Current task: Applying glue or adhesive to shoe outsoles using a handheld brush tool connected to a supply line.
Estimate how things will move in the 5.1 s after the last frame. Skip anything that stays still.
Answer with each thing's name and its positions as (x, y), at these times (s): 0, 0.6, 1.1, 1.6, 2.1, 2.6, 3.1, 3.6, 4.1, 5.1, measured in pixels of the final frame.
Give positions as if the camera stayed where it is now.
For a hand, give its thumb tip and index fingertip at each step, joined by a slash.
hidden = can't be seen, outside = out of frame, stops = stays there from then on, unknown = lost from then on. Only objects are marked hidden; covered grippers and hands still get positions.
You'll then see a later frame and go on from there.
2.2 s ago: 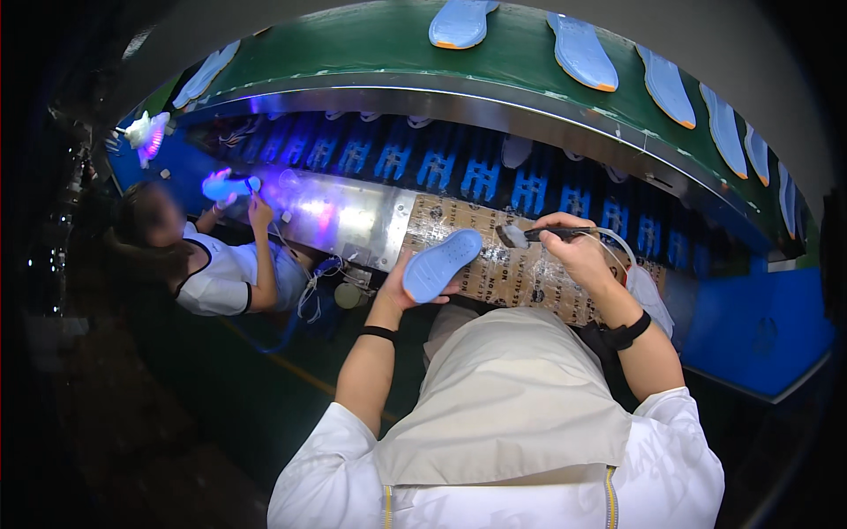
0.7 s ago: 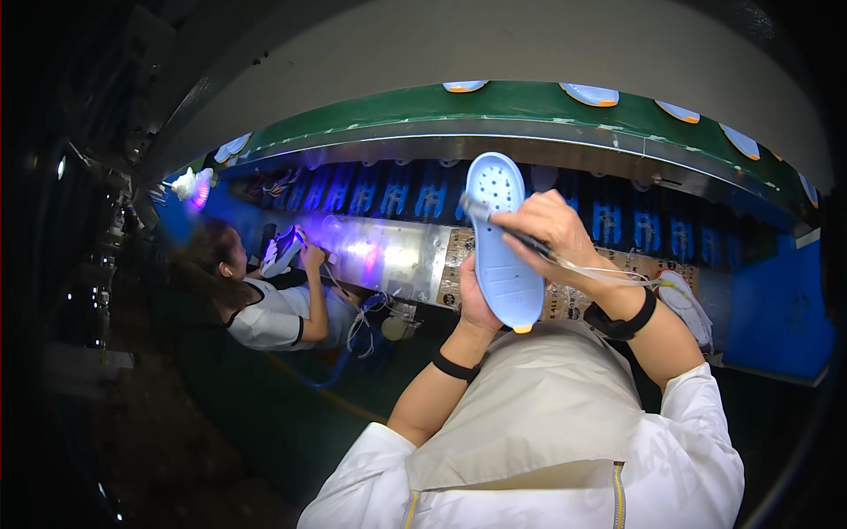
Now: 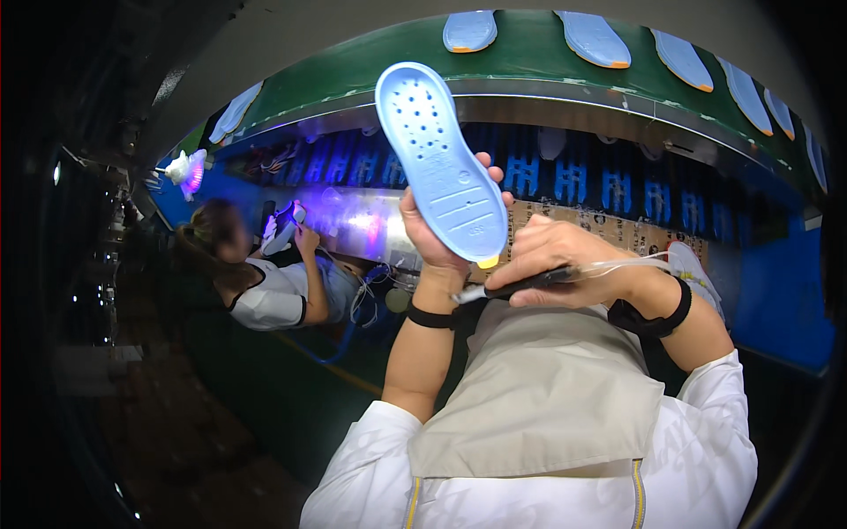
black-handled glue brush with supply tube: (516, 284) (525, 279) (530, 288) (541, 268) (565, 246) (572, 220) (575, 187) (567, 181) (560, 175) (481, 159)
light blue shoe outsole with orange tip: (442, 165) (453, 147) (515, 170) (493, 181) (390, 50) stops
light blue shoe outsole with orange tip: hidden hidden hidden hidden hidden hidden hidden hidden (297, 137) (477, 215)
left hand: (413, 181)/(466, 142) (392, 168)/(478, 135) (462, 153)/(511, 163) (443, 172)/(502, 170) (359, 79)/(408, 60) (334, 97)/(339, 99) (259, 112)/(256, 114) (253, 114)/(251, 116) (272, 113)/(271, 110) (420, 192)/(482, 174)
right hand: (513, 287)/(496, 268) (525, 302)/(498, 284) (528, 292)/(502, 280) (545, 284)/(526, 264) (562, 262)/(552, 238) (568, 231)/(560, 215) (576, 196)/(569, 182) (556, 174)/(554, 165) (552, 181)/(549, 171) (475, 170)/(466, 153)

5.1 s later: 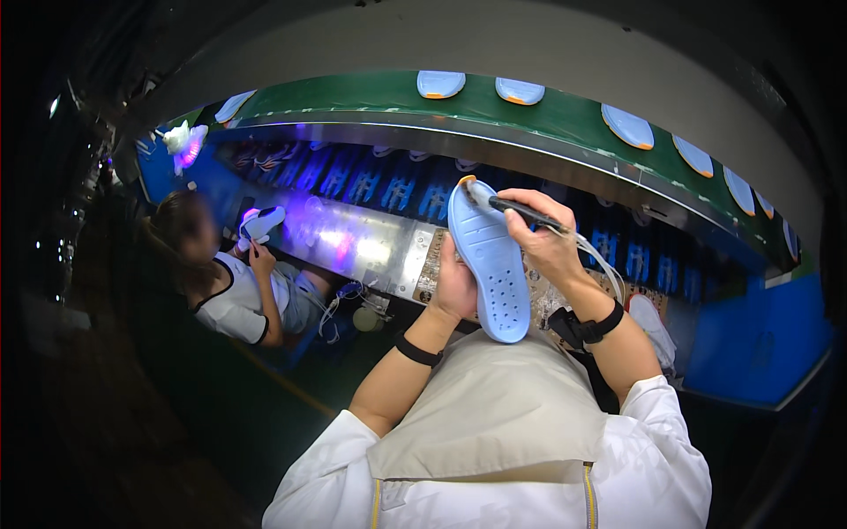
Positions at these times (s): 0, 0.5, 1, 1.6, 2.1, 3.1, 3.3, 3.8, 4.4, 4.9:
black-handled glue brush with supply tube: (513, 208) (497, 271) (511, 276) (523, 293) (530, 269) (536, 274) (546, 257) (510, 254) (500, 307) (494, 239)
light blue shoe outsole with orange tip: (490, 261) (478, 253) (448, 224) (446, 189) (509, 180) (475, 211) (433, 232) (463, 271) (471, 240) (484, 248)
left hand: (438, 228)/(501, 221) (433, 226)/(483, 212) (398, 204)/(468, 185) (383, 152)/(476, 150) (476, 121)/(522, 136) (453, 169)/(485, 184) (386, 214)/(432, 199) (441, 278)/(478, 272) (437, 249)/(485, 235) (447, 252)/(503, 245)
right hand: (507, 217)/(500, 199) (496, 275)/(482, 261) (502, 285)/(491, 265) (513, 306)/(495, 289) (519, 286)/(499, 268) (532, 289)/(517, 270) (543, 268)/(533, 249) (508, 256)/(502, 251) (495, 316)/(484, 305) (484, 247)/(470, 229)

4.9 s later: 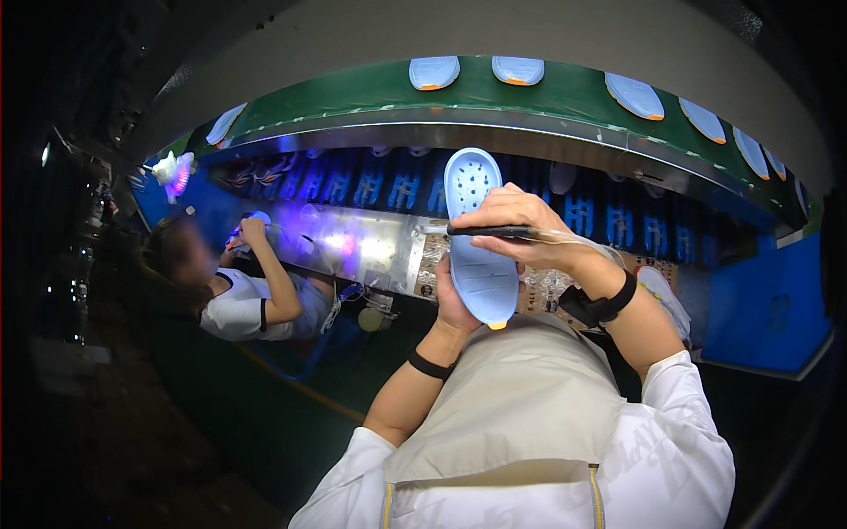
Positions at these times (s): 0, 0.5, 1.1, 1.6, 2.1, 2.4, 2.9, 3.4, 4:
black-handled glue brush with supply tube: (487, 231) (498, 212) (500, 258) (502, 303) (510, 303) (513, 292) (514, 281) (541, 263) (527, 271)
light blue shoe outsole with orange tip: (480, 241) (477, 226) (436, 190) (428, 171) (485, 191) (481, 195) (459, 211) (336, 91) (336, 91)
left hand: (443, 248)/(501, 234) (438, 237)/(492, 216) (398, 213)/(457, 182) (377, 190)/(454, 166) (432, 179)/(486, 187) (436, 177)/(478, 186) (416, 205)/(465, 205) (317, 118)/(369, 100) (347, 139)/(359, 137)
right hand: (478, 241)/(460, 225) (492, 223)/(482, 201) (494, 274)/(475, 253) (504, 322)/(476, 308) (510, 319)/(477, 309) (510, 302)/(477, 291) (517, 307)/(494, 292) (530, 276)/(521, 253) (521, 282)/(511, 263)

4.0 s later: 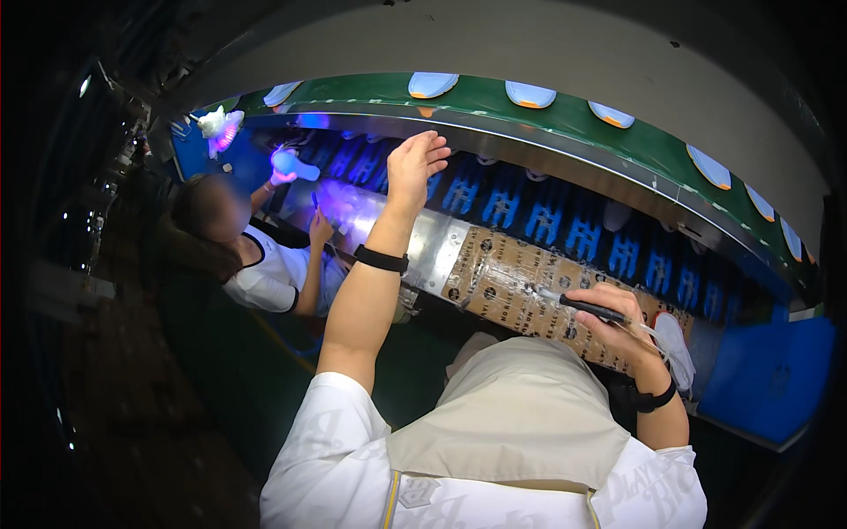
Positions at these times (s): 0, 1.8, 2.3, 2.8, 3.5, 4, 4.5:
black-handled glue brush with supply tube: (585, 307) hidden hidden hidden (599, 265) (550, 205) (563, 271)
light blue shoe outsole with orange tip: hidden hidden hidden (395, 112) (472, 229) (518, 247) (517, 240)
left hand: (426, 133)/(436, 133) (312, 109)/(298, 102) (359, 87)/(345, 77) (380, 85)/(364, 73) (453, 224)/(483, 204) (469, 217)/(525, 208) (475, 210)/(529, 207)

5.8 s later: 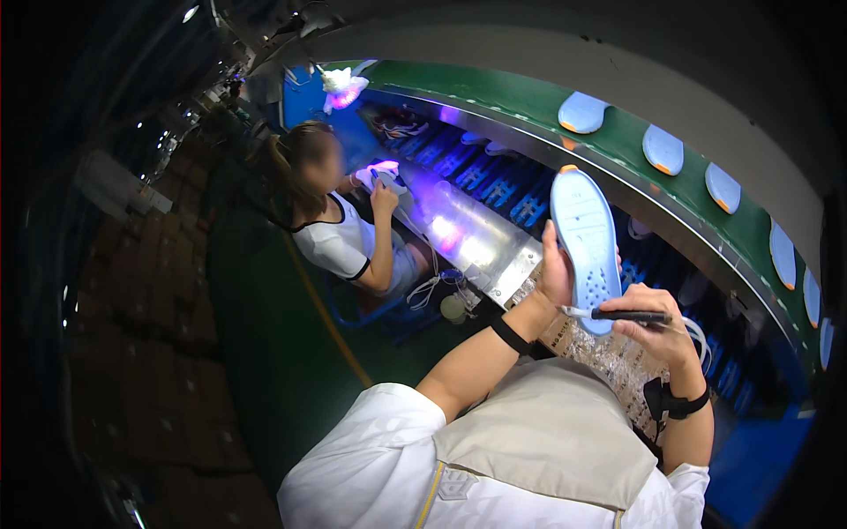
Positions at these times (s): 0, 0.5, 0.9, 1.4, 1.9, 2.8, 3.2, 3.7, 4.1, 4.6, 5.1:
black-handled glue brush with supply tube: (619, 315) (627, 306) (639, 318) (634, 320) (631, 308) (620, 290) (594, 312) (632, 252) (634, 245) (592, 288) (596, 304)
light blue shoe outsole with orange tip: (588, 249) (571, 214) (611, 209) (637, 246) (608, 257) (566, 300) (584, 271) (591, 283) (595, 277) (580, 242) (569, 210)
left hand: (546, 216)/(607, 226) (532, 178)/(602, 189) (574, 155)/(639, 187) (651, 190)/(658, 221) (619, 205)/(627, 235) (545, 298)/(575, 302) (556, 273)/(590, 272) (564, 275)/(608, 288) (560, 265)/(606, 274) (552, 246)/(591, 244) (532, 215)/(586, 217)
right hand: (613, 316)/(610, 296) (612, 317)/(607, 293) (628, 325)/(620, 305) (623, 328)/(612, 309) (623, 320)/(613, 300) (612, 289)/(609, 285) (587, 313)/(587, 303) (623, 247)/(625, 231) (624, 247)/(625, 230) (589, 291)/(582, 271) (586, 307)/(580, 286)

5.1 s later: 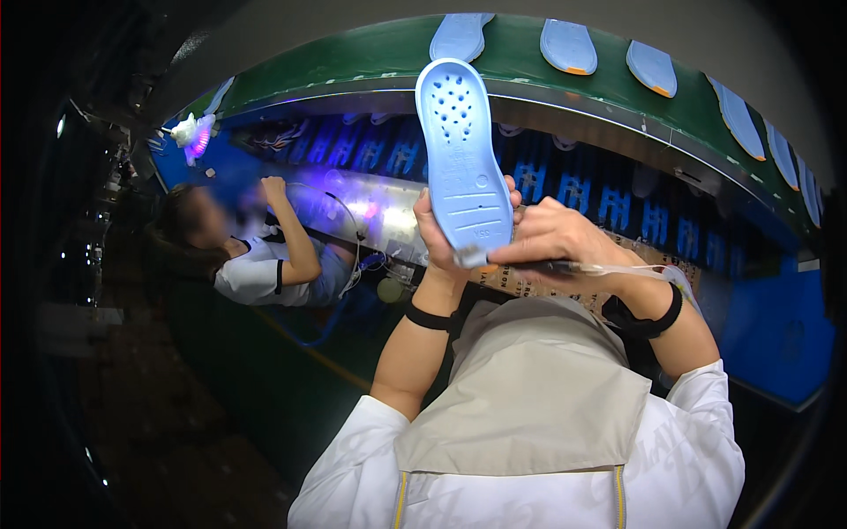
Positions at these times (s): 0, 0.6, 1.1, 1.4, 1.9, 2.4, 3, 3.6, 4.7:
black-handled glue brush with supply tube: (532, 264) (543, 275) (542, 258) (541, 262) (524, 240) (523, 238) (568, 233) (579, 247) (584, 248)
light blue shoe outsole with orange tip: (463, 159) (494, 147) (531, 184) (513, 196) (483, 185) (487, 185) (448, 226) (359, 57) (382, 45)
left hand: (419, 186)/(487, 160) (424, 160)/(502, 150) (486, 162)/(524, 169) (475, 168)/(507, 179) (430, 177)/(475, 176) (440, 184)/(502, 178) (410, 228)/(462, 215) (399, 101)/(430, 101) (381, 62)/(340, 51)
right hand: (521, 272)/(504, 252) (532, 285)/(503, 270) (538, 276)/(513, 260) (540, 272)/(513, 258) (521, 258)/(504, 234) (514, 258)/(503, 237) (561, 243)/(554, 222) (574, 255)/(569, 234) (580, 254)/(577, 239)

